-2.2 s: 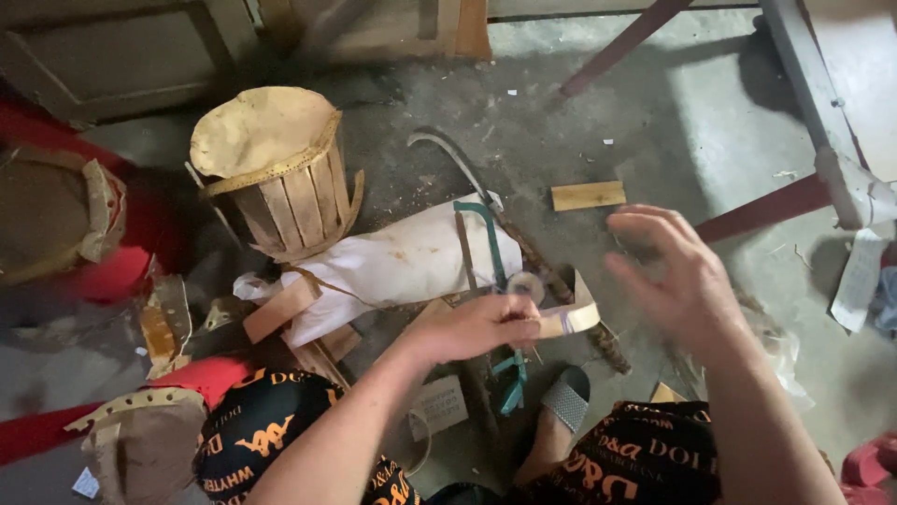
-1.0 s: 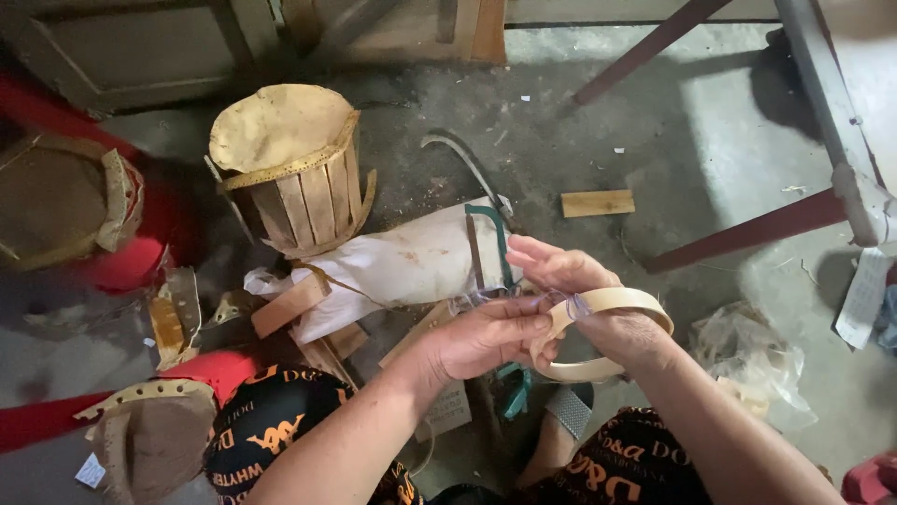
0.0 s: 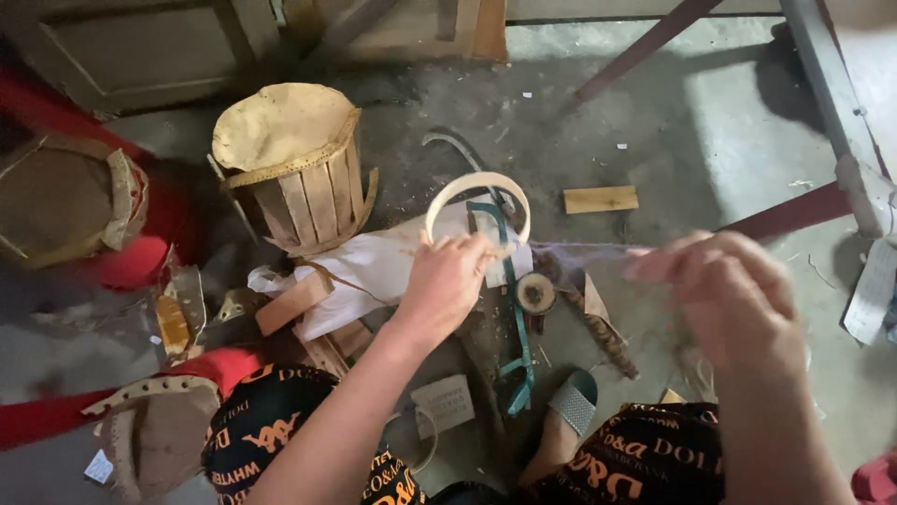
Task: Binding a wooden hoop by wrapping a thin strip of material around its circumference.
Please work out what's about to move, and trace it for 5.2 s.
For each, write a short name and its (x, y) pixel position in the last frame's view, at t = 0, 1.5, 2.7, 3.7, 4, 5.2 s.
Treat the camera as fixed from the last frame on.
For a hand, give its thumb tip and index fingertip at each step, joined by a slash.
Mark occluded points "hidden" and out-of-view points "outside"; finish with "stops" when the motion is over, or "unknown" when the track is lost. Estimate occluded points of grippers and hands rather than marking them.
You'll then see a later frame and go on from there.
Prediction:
pale wooden hoop strip: (481, 180) (623, 288) (472, 194) (536, 169) (546, 171) (580, 244)
thin purple binding string: (575, 248) (550, 286) (584, 229) (569, 302) (584, 302) hidden
left hand: (486, 260)/(483, 256) (538, 306)/(550, 315) (483, 260)/(478, 258) (522, 320)/(532, 292) (530, 327)/(543, 297) (560, 379)/(570, 368)
right hand: (701, 275)/(683, 290) (576, 294)/(590, 276) outside/(895, 213) (559, 338)/(585, 314) (600, 328)/(605, 318) (612, 300)/(618, 293)

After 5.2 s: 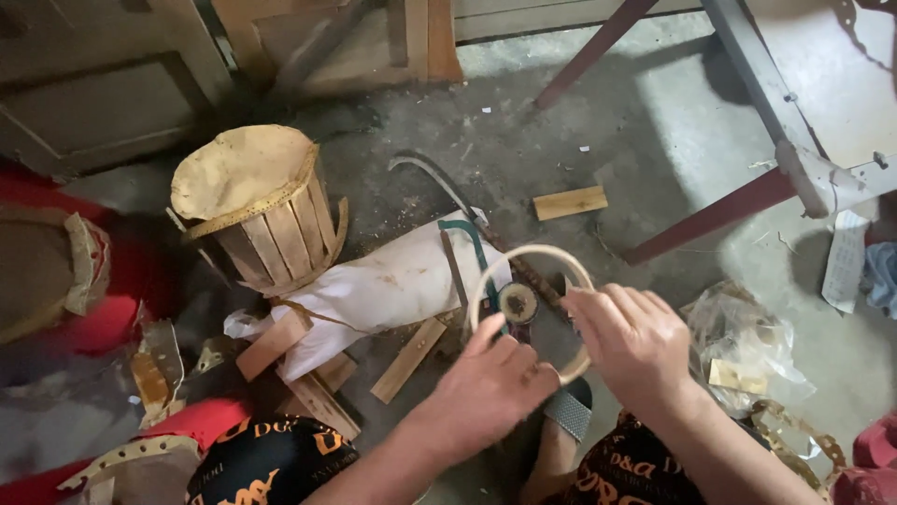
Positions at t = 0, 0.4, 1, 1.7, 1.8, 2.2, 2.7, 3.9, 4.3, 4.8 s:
pale wooden hoop strip: (538, 250) (484, 243) (470, 301) (568, 309) (580, 305) (618, 269) (611, 260) (592, 334) (547, 390) (526, 390)
thin purple binding string: hidden (813, 248) (730, 233) hidden hidden hidden hidden hidden hidden hidden
left hand: (535, 384)/(543, 372) (513, 339)/(511, 328) (342, 240)/(362, 240) (393, 251)/(401, 205) (414, 276)/(409, 217) (401, 255)/(417, 239) (406, 269)/(411, 265) (376, 256)/(404, 241) (472, 317)/(494, 312) (504, 352)/(502, 380)
right hand: (575, 300)/(578, 293) (761, 234)/(781, 226) (705, 233)/(693, 223) (738, 220)/(710, 222) (755, 213)/(739, 218) (817, 218)/(798, 210) (806, 219)/(816, 209) (794, 214)/(764, 220) (649, 289)/(633, 333) (551, 365)/(542, 353)

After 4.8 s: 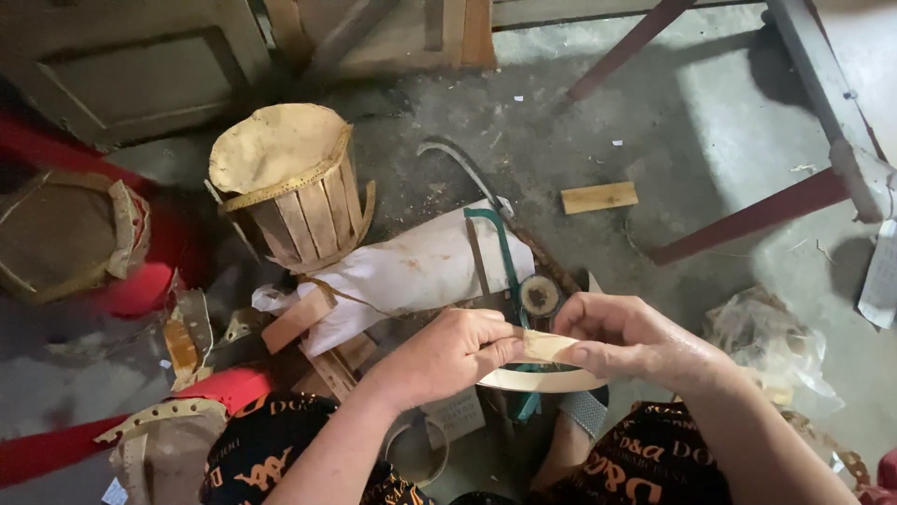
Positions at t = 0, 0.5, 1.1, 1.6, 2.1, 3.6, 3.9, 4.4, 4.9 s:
pale wooden hoop strip: (544, 380) (543, 385) (532, 369) (527, 378) (530, 355) (524, 255) (527, 217) (527, 211) (527, 207)
left hand: (524, 340)/(519, 368) (514, 341)/(496, 372) (507, 351)/(543, 300) (500, 348)/(545, 303) (526, 375)/(555, 308) (519, 357)/(570, 306) (508, 336)/(527, 286) (516, 325)/(507, 317) (521, 329)/(509, 319)
right hand: (570, 357)/(560, 344) (565, 357)/(553, 338) (553, 374)/(549, 363) (555, 382)/(558, 383) (555, 385)/(559, 381) (543, 361)/(545, 348) (546, 343)/(526, 323) (529, 328)/(532, 316) (541, 327)/(544, 316)

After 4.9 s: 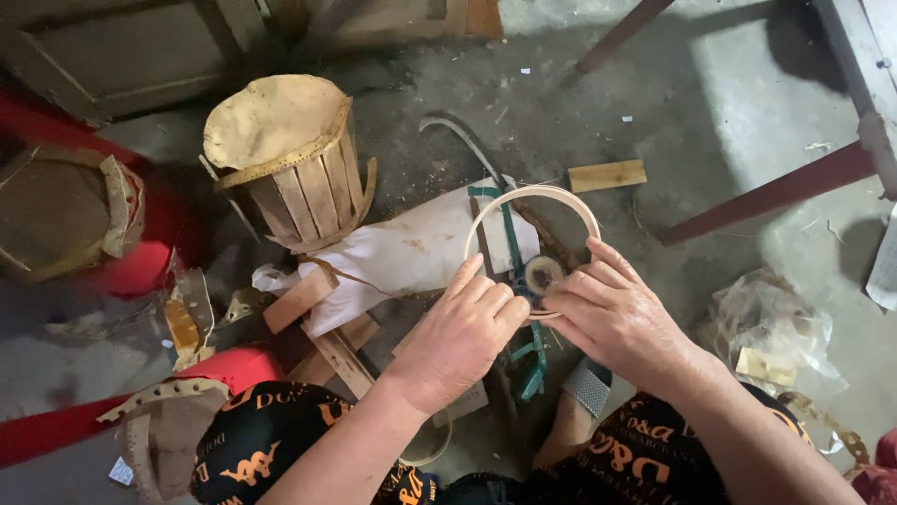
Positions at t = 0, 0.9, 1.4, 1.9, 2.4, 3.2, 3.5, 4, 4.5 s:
pale wooden hoop strip: (534, 191) (528, 205) (545, 228) (555, 249) (532, 204) (527, 232) (531, 235) (519, 233) (534, 209)
thin purple binding string: hidden (598, 285) (647, 263) (574, 298) (553, 286) (530, 291) (536, 289) (546, 296) (548, 291)
left hand: (527, 318)/(515, 307) (526, 319)/(509, 324) (526, 329)/(526, 324) (529, 296)/(543, 308) (488, 269)/(511, 279) (499, 278)/(513, 293) (511, 282)/(525, 294) (505, 280)/(519, 288) (489, 275)/(510, 282)
right hand: (548, 315)/(550, 303) (603, 270)/(576, 253) (662, 236)/(647, 206) (581, 272)/(570, 254) (576, 278)/(556, 269) (533, 321)/(525, 291) (564, 298)/(563, 291) (573, 296)/(570, 289) (579, 286)/(562, 281)

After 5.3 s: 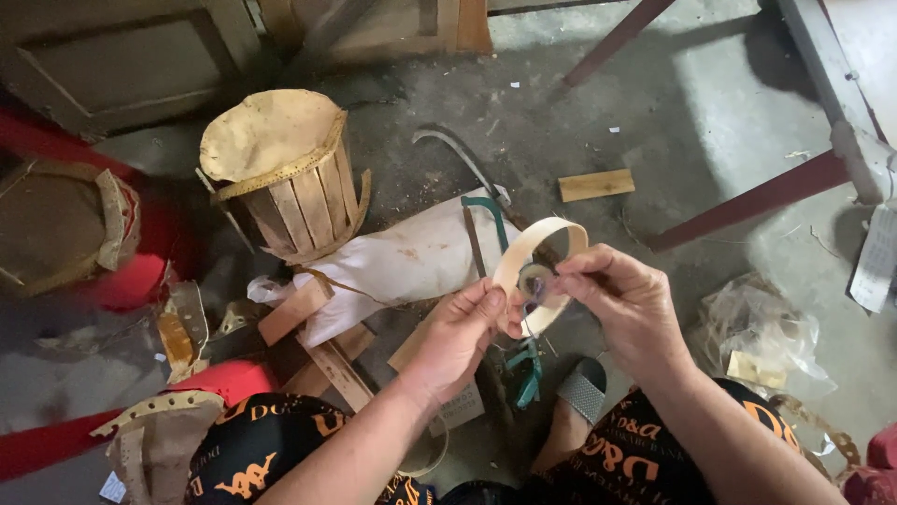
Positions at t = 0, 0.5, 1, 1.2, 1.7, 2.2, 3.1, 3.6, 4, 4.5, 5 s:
pale wooden hoop strip: (540, 229) (525, 186) (532, 182) (537, 184) (543, 191) (547, 203) (548, 196) (543, 190) (540, 188) (533, 181) (527, 179)
thin purple binding string: (535, 290) (528, 280) (550, 290) (551, 295) (556, 307) (571, 316) hidden hidden hidden hidden hidden
left hand: (498, 289)/(518, 299) (534, 332)/(533, 312) (532, 338)/(537, 306) (527, 341)/(538, 312) (527, 335)/(538, 313) (532, 347)/(547, 320) (534, 354)/(553, 313) (529, 353)/(551, 310) (542, 354)/(552, 305) (537, 358)/(549, 297) (538, 354)/(543, 297)
right hand: (566, 281)/(563, 272) (568, 292)/(560, 273) (574, 308)/(565, 310) (577, 310)/(571, 314) (581, 326)/(583, 333) (583, 346)/(587, 343) (574, 347)/(573, 336) (574, 339)/(569, 325) (571, 344)/(569, 334) (579, 342)/(575, 316) (583, 338)/(575, 309)

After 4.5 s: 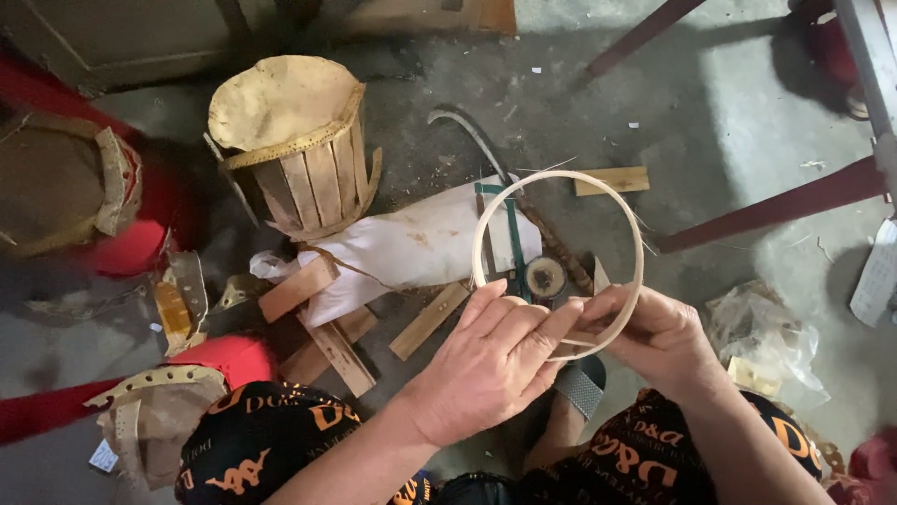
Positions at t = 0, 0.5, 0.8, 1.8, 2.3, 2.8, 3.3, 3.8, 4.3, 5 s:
pale wooden hoop strip: (561, 174) (555, 172) (547, 172) (532, 193) (532, 197) (551, 218) (548, 223) (543, 207) (488, 172) (371, 85)
thin purple binding string: hidden hidden hidden (540, 338) (540, 334) (555, 335) (543, 328) (540, 333) (536, 301) (510, 297)
left hand: (555, 358)/(574, 297) (557, 353)/(568, 296) (554, 347)/(569, 293) (535, 323)/(541, 301) (531, 312)/(540, 303) (533, 322)/(534, 304) (535, 308)/(538, 302) (530, 311)/(534, 299) (487, 272)/(486, 272) (396, 184)/(399, 192)
right hand: (593, 342)/(591, 315) (598, 339)/(592, 309) (596, 329)/(588, 298) (558, 322)/(549, 307) (559, 316)/(546, 305) (580, 297)/(562, 284) (573, 297)/(557, 279) (555, 307)/(544, 288) (557, 335)/(543, 338) (552, 359)/(527, 355)

